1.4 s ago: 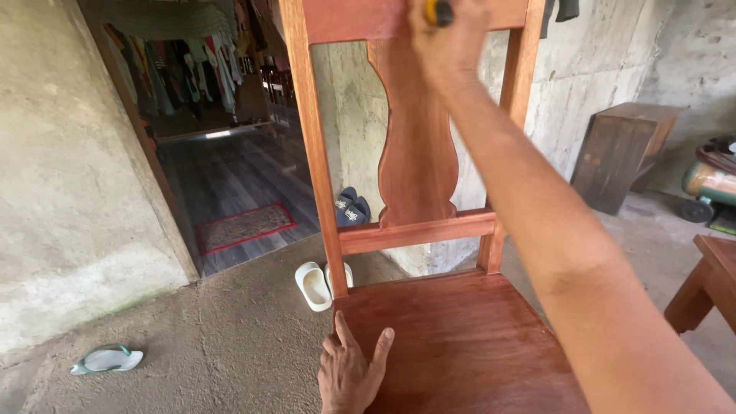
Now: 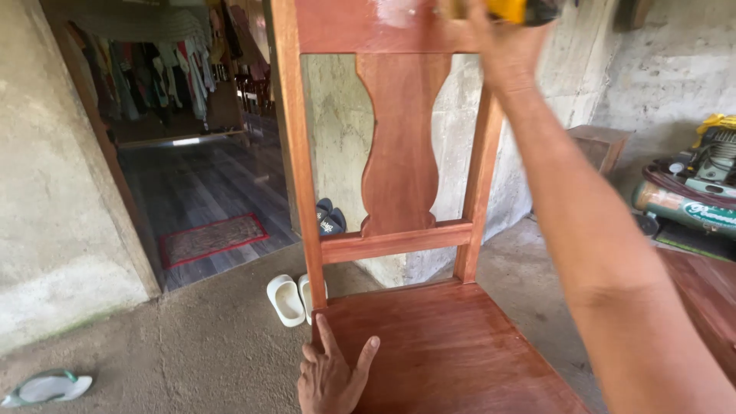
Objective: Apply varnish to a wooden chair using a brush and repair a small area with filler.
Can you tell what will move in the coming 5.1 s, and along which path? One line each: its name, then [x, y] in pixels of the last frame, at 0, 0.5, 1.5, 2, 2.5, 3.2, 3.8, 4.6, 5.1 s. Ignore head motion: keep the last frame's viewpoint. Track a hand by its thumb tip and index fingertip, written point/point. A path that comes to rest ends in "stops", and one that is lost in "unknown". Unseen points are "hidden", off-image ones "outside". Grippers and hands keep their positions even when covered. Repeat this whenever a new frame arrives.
yellow-handled paintbrush: [504, 9] [531, 20] [513, 22] [523, 15] [416, 25] [433, 25] [471, 24] outside outside
right hand: outside [517, 22]/[535, 13] [504, 16]/[518, 10] [511, 23]/[530, 6] [406, 22]/[417, 22] [427, 22]/[440, 12] [460, 5]/[461, 14] [420, 11]/outside unknown

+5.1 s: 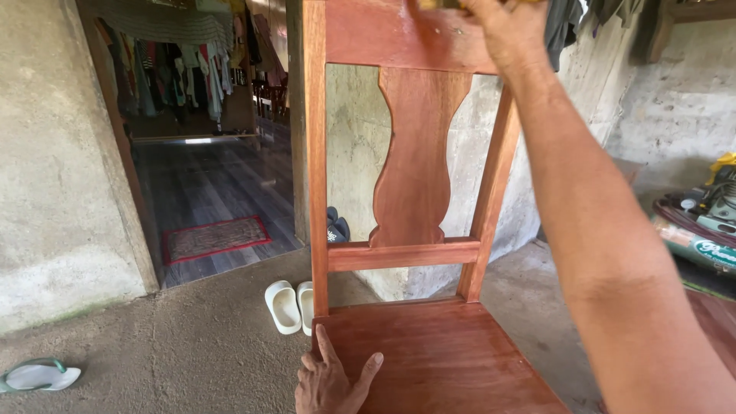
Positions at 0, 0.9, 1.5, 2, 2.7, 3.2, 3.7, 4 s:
wooden chair with carved backrest: [400, 299] [401, 305] [398, 303] [403, 306] [401, 326] [401, 320] [429, 324] [404, 310]
yellow-handled paintbrush: [471, 23] [512, 31] [398, 41] [428, 196] [495, 285] [479, 293] [394, 302] [443, 289]
left hand: [379, 355]/[314, 328] [381, 359]/[314, 328] [382, 358]/[314, 330] [387, 357]/[316, 324] [382, 365]/[307, 333] [365, 352]/[302, 338] [325, 342]/[281, 343] [300, 365]/[264, 372]

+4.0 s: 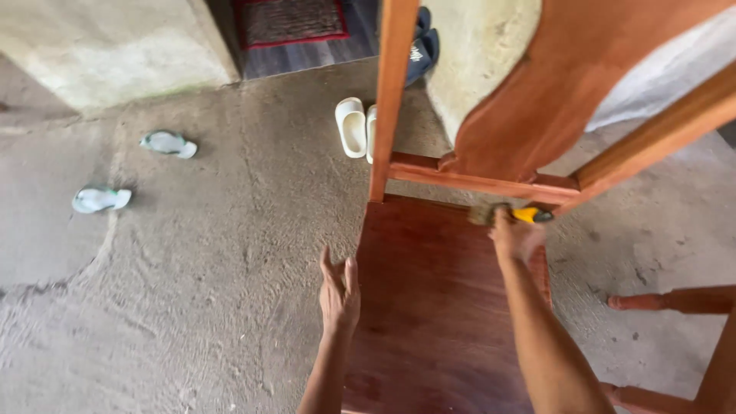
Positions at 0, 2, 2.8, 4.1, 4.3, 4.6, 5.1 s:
yellow-handled paintbrush: [512, 214] outside hidden hidden hidden hidden hidden
wood block with pink filler: outside outside outside outside outside [312, 382] [394, 345]
wooden-handled chisel: outside outside outside [733, 364] [705, 351] [520, 236] [486, 204]
left hand: [344, 266]/[317, 251] outside outside outside outside outside [350, 351]/[350, 333]
right hand: [494, 208]/[507, 208] outside outside unknown

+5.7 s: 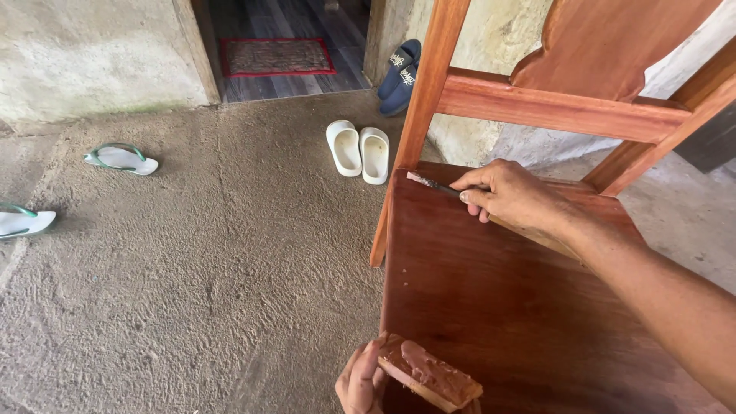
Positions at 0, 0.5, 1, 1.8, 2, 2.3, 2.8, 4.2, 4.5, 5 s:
wooden-handled chisel: [495, 212] [479, 205] [495, 228] [509, 217] [502, 214] [488, 192] [487, 192] [517, 183] [510, 212] [493, 177]
right hand: [463, 196]/[452, 193] [460, 204]/[454, 193] [462, 210]/[452, 196] [471, 204]/[459, 179] [468, 205]/[457, 189] [474, 192]/[454, 181] [468, 191]/[453, 182] [474, 183]/[462, 167] [470, 189]/[462, 178] [470, 187]/[455, 171]

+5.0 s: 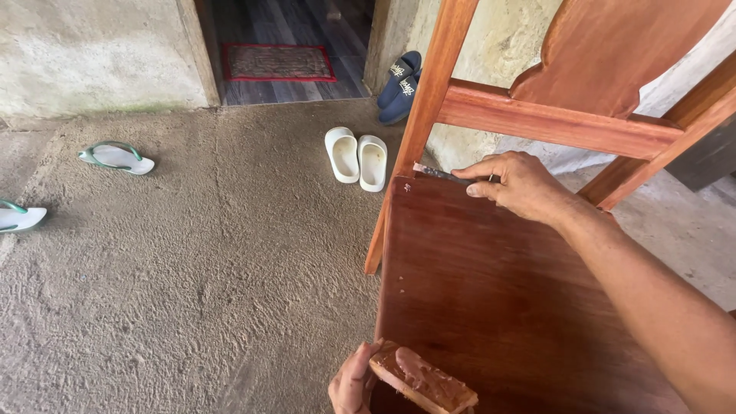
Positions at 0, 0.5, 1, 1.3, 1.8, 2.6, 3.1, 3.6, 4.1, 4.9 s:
wooden-handled chisel: [492, 184] [499, 191] [505, 188] [510, 192] [509, 197] [512, 205] [509, 204] [525, 200] [514, 117] [469, 119]
left hand: [365, 373]/[369, 348] [369, 375]/[366, 347] [368, 378]/[366, 351] [368, 378]/[367, 351] [366, 378]/[365, 350] [365, 382]/[364, 355] [360, 385]/[363, 359] [373, 379]/[365, 349] [375, 374]/[381, 350] [382, 381]/[373, 352]
right hand: [469, 194]/[454, 177] [462, 193]/[445, 185] [463, 193]/[448, 184] [464, 193]/[452, 181] [460, 197]/[451, 189] [460, 200]/[454, 192] [455, 197]/[450, 190] [462, 206]/[459, 192] [457, 164]/[469, 166] [432, 175]/[446, 179]

